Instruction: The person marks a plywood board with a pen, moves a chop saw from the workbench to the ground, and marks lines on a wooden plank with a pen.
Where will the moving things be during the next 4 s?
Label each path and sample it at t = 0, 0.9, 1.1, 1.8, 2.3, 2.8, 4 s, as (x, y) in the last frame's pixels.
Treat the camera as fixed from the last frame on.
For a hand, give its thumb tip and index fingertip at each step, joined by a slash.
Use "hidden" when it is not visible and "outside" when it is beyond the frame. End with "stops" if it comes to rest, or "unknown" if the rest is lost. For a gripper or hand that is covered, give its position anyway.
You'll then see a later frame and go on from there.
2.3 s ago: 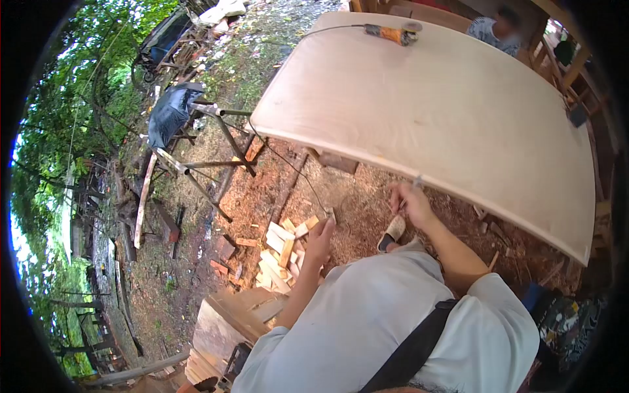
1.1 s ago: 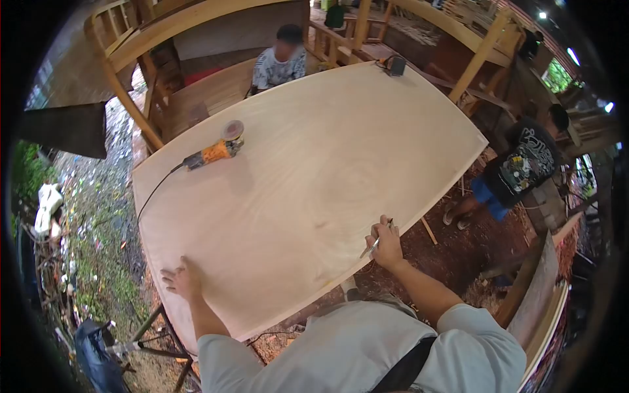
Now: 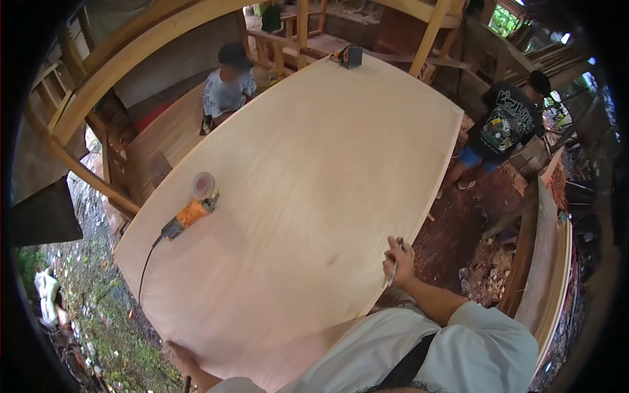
pen: (395, 267) (380, 219) (373, 208) (390, 170) (426, 176) (437, 181) (425, 167)
left hand: (168, 342)/(174, 351) (243, 362)/(237, 374) (271, 339)/(263, 343) (247, 313)/(246, 320) (218, 320)/(206, 318) (200, 321)/(196, 326) (238, 275)/(240, 284)
right hand: (387, 263)/(390, 254) (375, 222)/(379, 208) (370, 209)/(373, 197) (386, 168)/(390, 155) (427, 173)/(431, 168) (436, 175)/(434, 183) (422, 163)/(429, 158)

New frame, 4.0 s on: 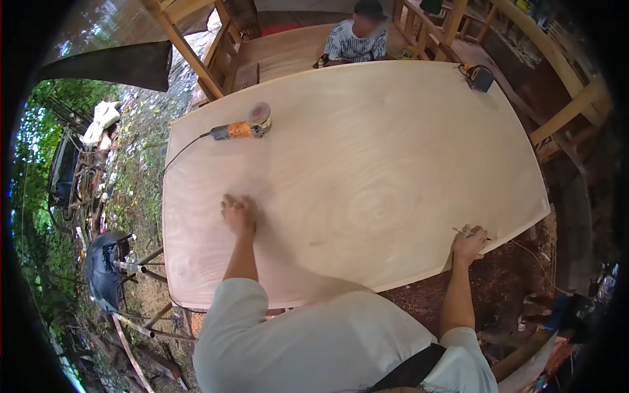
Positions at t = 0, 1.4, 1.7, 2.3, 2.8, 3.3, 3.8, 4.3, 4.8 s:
orange angle grinder: (240, 130) (242, 127) (244, 125) (239, 126) (243, 132) (362, 212) (386, 238) (202, 281) (211, 341)
left hand: (242, 199)/(241, 206) (265, 106)/(248, 109) (263, 105)/(263, 110) (253, 106)/(259, 112) (270, 125)/(255, 118) (397, 239)/(393, 214) (359, 244)/(363, 235) (211, 303)/(203, 302) (230, 344)/(227, 347)

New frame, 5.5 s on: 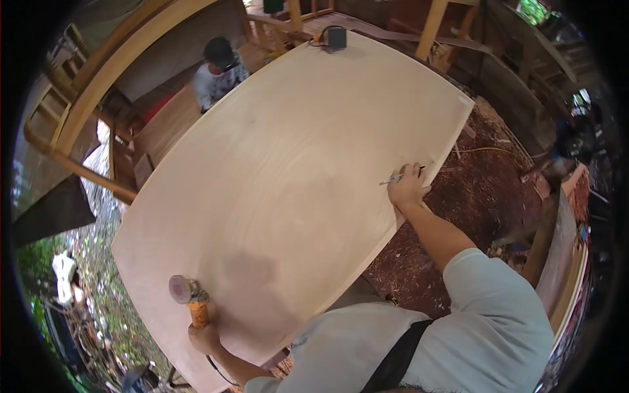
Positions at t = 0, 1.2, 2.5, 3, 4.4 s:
orange angle grinder: (199, 310) (163, 272) stops
left hand: (207, 324)/(199, 326) (258, 183)/(246, 189) (197, 146)/(185, 144) (207, 179)/(192, 177) (423, 217)/(411, 204)
right hand: (399, 173)/(408, 168) (398, 175)/(405, 171) (398, 174)/(408, 168) (404, 175)/(412, 173) (459, 273)/(458, 274)

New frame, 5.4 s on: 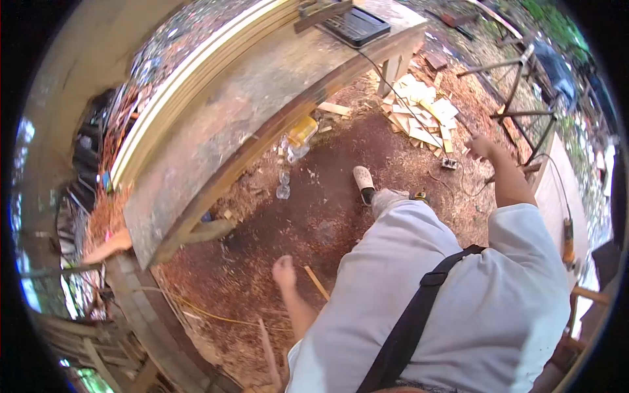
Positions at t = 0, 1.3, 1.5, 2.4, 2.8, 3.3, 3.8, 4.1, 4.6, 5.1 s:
pen: hidden hidden (436, 159) (483, 139) (485, 150) (458, 131) (478, 149) (514, 131) (549, 206) (548, 206)
black chop saw power cord: (398, 93) (374, 54) (380, 52) (415, 82) (414, 82) (404, 82) (413, 73) (448, 94) (455, 112) (455, 114)
left hand: (284, 259)/(287, 260) (388, 71)/(390, 77) (404, 77)/(408, 81) (424, 105)/(429, 110) (426, 105)/(428, 110) (430, 108)/(434, 112) (433, 102)/(437, 108) (439, 104)/(438, 114) (432, 110)/(433, 114) (439, 124)/(442, 128)
right hand: (465, 146)/(466, 147) (429, 132)/(431, 136) (433, 154)/(434, 158) (480, 136)/(481, 139) (483, 148)/(482, 150) (458, 128)/(458, 130) (476, 146)/(476, 149) (512, 128)/(515, 129) (550, 203)/(554, 207) (549, 203)/(549, 208)

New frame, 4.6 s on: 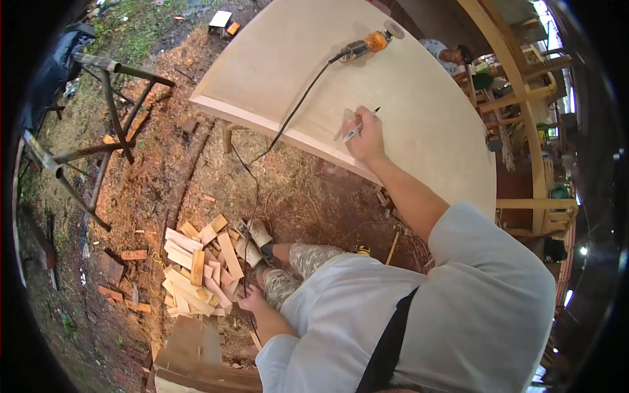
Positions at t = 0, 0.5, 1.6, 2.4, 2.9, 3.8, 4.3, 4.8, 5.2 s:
pen: (359, 128) (357, 128) (367, 126) (373, 120) (364, 123) (367, 134) (365, 300) (377, 294) (364, 298)
black chop saw power cord: (246, 290) (258, 294) (277, 312) (273, 302) (246, 316) (276, 333) (303, 346) (333, 372) (347, 383)
left hand: (235, 295)/(237, 290) (239, 275)/(241, 269) (252, 268)/(254, 265) (244, 253)/(246, 247) (243, 280)/(247, 279) (216, 307)/(219, 303) (344, 321)/(340, 302) (362, 371)/(362, 367) (372, 382)/(376, 379)
right hand: (350, 123)/(356, 113) (347, 122)/(351, 118) (356, 119)/(357, 115) (362, 118)/(361, 108) (357, 119)/(359, 109) (364, 138)/(367, 129) (361, 307)/(354, 296) (378, 304)/(373, 297) (371, 268)/(371, 259)

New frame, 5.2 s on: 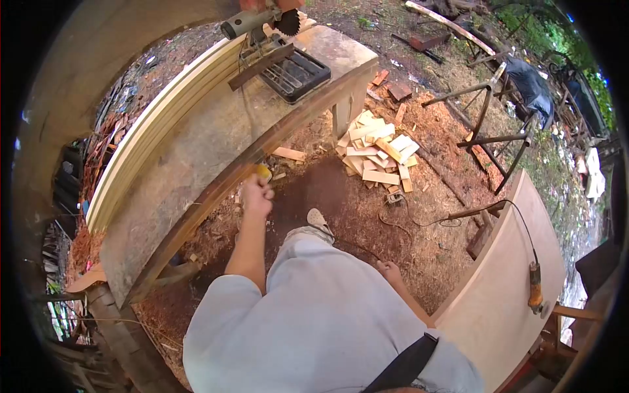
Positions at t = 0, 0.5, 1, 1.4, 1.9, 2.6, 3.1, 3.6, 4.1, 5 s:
pen: (376, 230) (373, 217) (352, 52) outside (265, 4) (296, 37) (306, 35) (237, 93) (240, 109) (256, 113)
red and orange chop saw: (270, 41) (270, 41) (270, 41) (275, 31) (284, 42) (292, 68) (297, 67) (256, 110) (247, 120) (280, 109)
black chop saw power cord: (258, 162) (267, 157) (144, 85) (152, 186) stops
left hand: (257, 174)/(258, 179) (216, 121)/(217, 127) (93, 105)/(92, 118) (196, 145)/(179, 148) (215, 149)/(209, 152) (245, 80)/(244, 79) (249, 91)/(248, 86) (214, 140)/(216, 131) (210, 150)/(207, 146) (230, 111)/(231, 109)
right hand: (376, 262)/(379, 269) (367, 212)/(371, 212) (339, 45)/(345, 45) outside (259, 2)/outside (286, 36)/(293, 29) (293, 41)/(305, 40) (235, 91)/(245, 86) (237, 104)/(247, 92) (242, 112)/(257, 104)

